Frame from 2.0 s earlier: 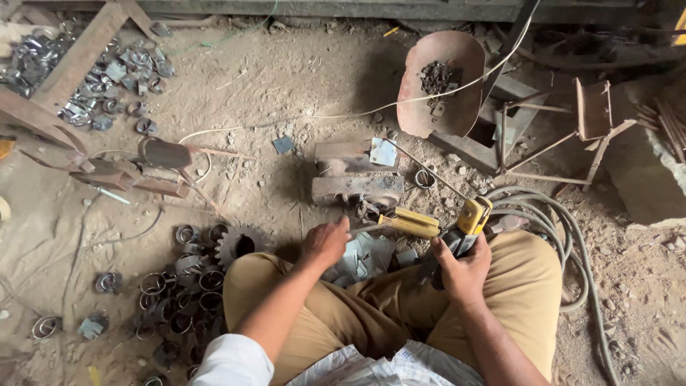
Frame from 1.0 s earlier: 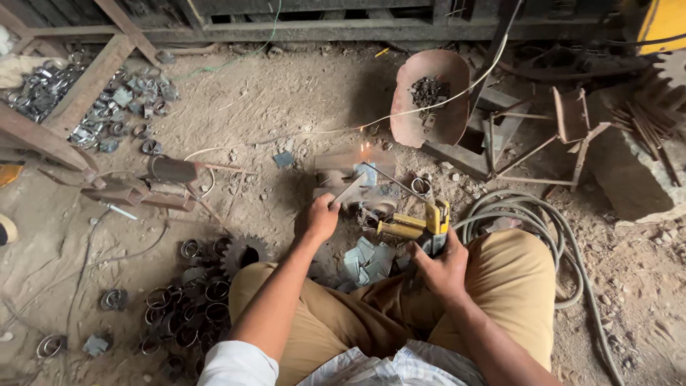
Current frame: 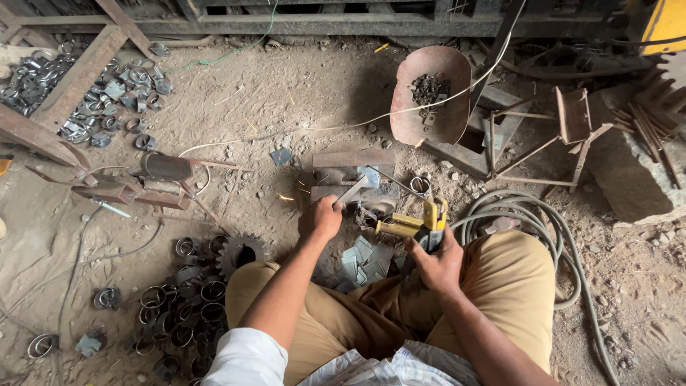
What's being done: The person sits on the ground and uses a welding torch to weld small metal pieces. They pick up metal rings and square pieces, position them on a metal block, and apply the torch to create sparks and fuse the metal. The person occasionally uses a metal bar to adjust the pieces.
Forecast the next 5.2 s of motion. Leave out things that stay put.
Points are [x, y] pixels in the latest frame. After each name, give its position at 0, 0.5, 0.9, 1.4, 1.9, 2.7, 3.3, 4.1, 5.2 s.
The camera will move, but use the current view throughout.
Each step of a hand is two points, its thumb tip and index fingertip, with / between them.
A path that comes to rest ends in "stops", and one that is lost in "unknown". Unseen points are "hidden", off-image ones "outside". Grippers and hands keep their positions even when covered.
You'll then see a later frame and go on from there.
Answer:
yellow welding electrode holder: [432, 224] [453, 227] [457, 228] [464, 224] [452, 225] [431, 223] [451, 227] [426, 221] [427, 234]
flat metal bar: [350, 192] [360, 192] [365, 211] [334, 224] [334, 225] [350, 201] [349, 201] [346, 197] hidden
left hand: [340, 203]/[336, 202] [349, 203]/[346, 203] [352, 221]/[348, 224] [327, 242]/[326, 246] [328, 241]/[325, 244] [340, 210]/[337, 212] stops
right hand: [409, 239]/[424, 231] [428, 238]/[440, 236] [430, 241]/[442, 237] [437, 241]/[448, 236] [429, 243]/[439, 239] [408, 241]/[422, 226] [422, 244]/[437, 229] [404, 241]/[419, 225] [424, 246]/[434, 224]

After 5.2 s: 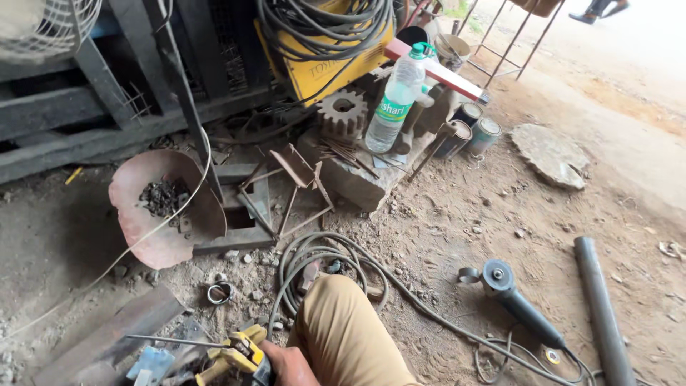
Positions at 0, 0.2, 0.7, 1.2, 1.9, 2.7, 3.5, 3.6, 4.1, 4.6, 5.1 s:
yellow welding electrode holder: [247, 357] [266, 333] [261, 312] [254, 316] [235, 337] [232, 343] [232, 344] [231, 345] [241, 338] [232, 343] [236, 341]
right hand: [253, 373]/[245, 340] [252, 382]/[265, 325] [247, 350]/[252, 325] [242, 355]/[248, 328] [226, 376]/[232, 346] [223, 384]/[230, 356] [226, 384]/[230, 355] [225, 385]/[226, 356] [233, 376]/[238, 352] [224, 384]/[230, 356] [231, 380]/[228, 355]

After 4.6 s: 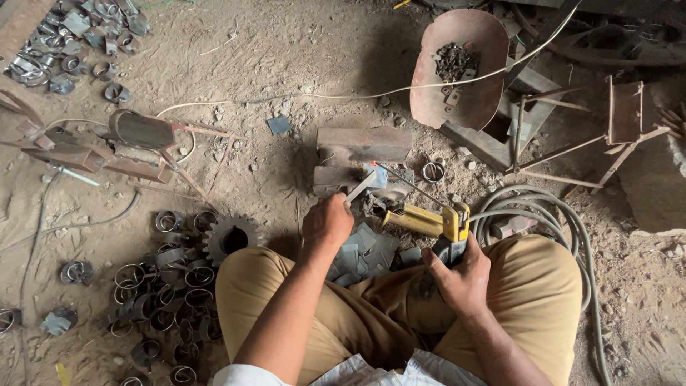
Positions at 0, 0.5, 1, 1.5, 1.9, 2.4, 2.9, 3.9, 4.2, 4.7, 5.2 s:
yellow welding electrode holder: [454, 231] [458, 232] [458, 232] [456, 232] [468, 233] [457, 231] [456, 229] [455, 229] [457, 228] [469, 228] [463, 230]

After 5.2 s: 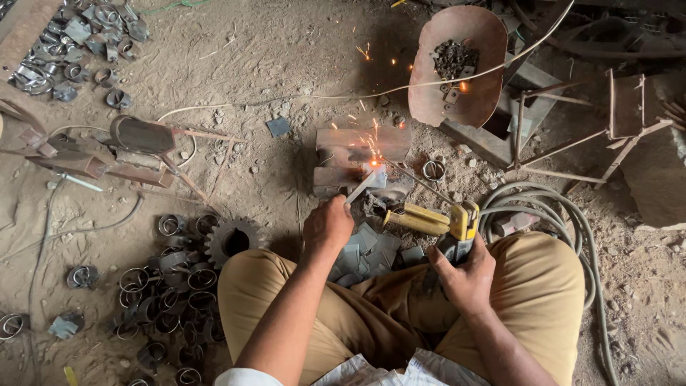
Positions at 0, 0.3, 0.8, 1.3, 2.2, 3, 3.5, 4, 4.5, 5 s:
yellow welding electrode holder: [462, 231] [457, 229] [455, 228] [465, 231] [445, 246] [438, 256] [441, 255] [446, 253] [439, 254] [439, 254]
flat metal bar: [360, 189] [360, 189] [360, 188] [359, 189] [358, 196] [345, 198] [340, 208] [344, 198] stops
left hand: [348, 206]/[344, 206] [348, 207]/[345, 205] [348, 208]/[344, 207] [349, 206]/[344, 206] [350, 215]/[350, 217] [346, 218]/[347, 214] [341, 217]/[334, 214] [341, 218]/[338, 216] [341, 219]/[338, 218] [345, 223]/[343, 214]
right hand: [433, 247]/[448, 234] [428, 248]/[444, 235] [428, 248]/[445, 236] [434, 247]/[450, 237] [417, 265]/[436, 250] [413, 278]/[433, 264] [421, 276]/[436, 258] [419, 271]/[438, 254] [413, 274]/[432, 259] [414, 273]/[431, 259]

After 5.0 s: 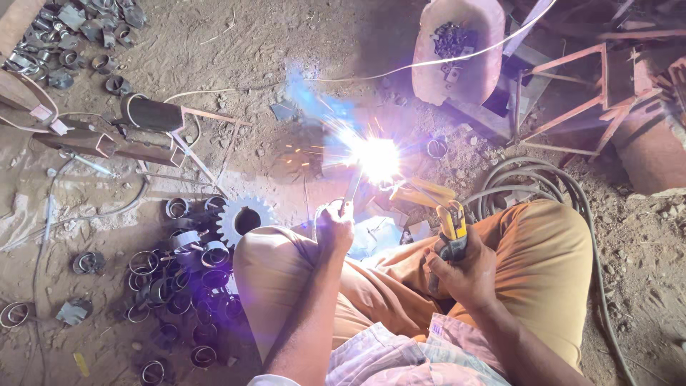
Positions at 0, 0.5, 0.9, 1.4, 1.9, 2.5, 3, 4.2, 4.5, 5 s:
yellow welding electrode holder: [452, 231] [461, 227] [465, 224] [473, 219] [488, 213] [490, 211] [491, 211] [491, 210] [492, 202] [456, 243]
flat metal bar: [353, 186] [353, 185] [353, 185] [351, 189] [362, 205] [367, 219] [340, 209] [368, 196] stops
square metal plate on a ring: [382, 153] [382, 153] [382, 153] [382, 153] [382, 153] [382, 153] [382, 153] [382, 153] [373, 159] [259, 175]
left hand: [351, 207]/[348, 199] [350, 204]/[347, 205] [351, 206]/[347, 205] [352, 210]/[348, 209] [357, 223]/[350, 221] [355, 232]/[349, 230] [352, 222]/[358, 222] [349, 163]/[346, 155] [353, 159]/[350, 159] [236, 182]/[238, 180]
right hand: [428, 250]/[444, 236] [437, 245]/[451, 232] [439, 241]/[451, 226] [442, 235]/[459, 216] [452, 228]/[468, 217] [454, 225]/[471, 219] [455, 227]/[470, 219] [458, 225]/[472, 217] [461, 218]/[477, 213] [455, 214]/[467, 203]

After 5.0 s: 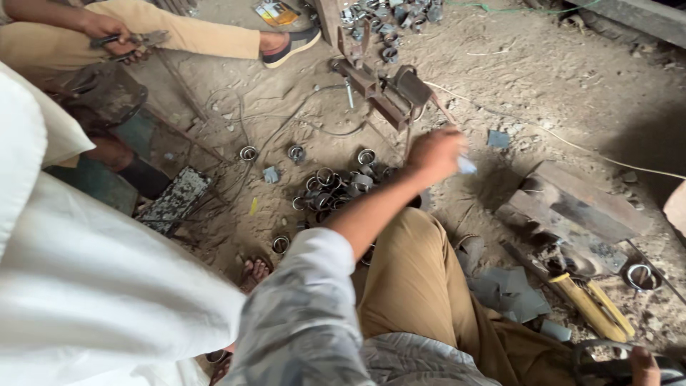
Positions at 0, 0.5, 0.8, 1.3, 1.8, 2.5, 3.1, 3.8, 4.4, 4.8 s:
yellow welding electrode holder: [616, 368] [616, 357] [616, 350] [621, 357] [626, 356] [633, 362] [654, 354] outside outside outside
square metal plate on a ring: [465, 165] [313, 179] [262, 183] stops
dark metal ring: [323, 252] [323, 252] [319, 251] [313, 251] [315, 251] [314, 250] [341, 214] [593, 232] [611, 233] [605, 230]
left hand: [454, 156]/[457, 155] [267, 147]/[258, 133] [311, 229]/[309, 225] [311, 250]/[313, 253] [322, 253]/[309, 245] [330, 255]/[307, 245] [354, 220]/[333, 201] [586, 247]/[598, 204] [587, 249]/[606, 207] [600, 247]/[608, 211]

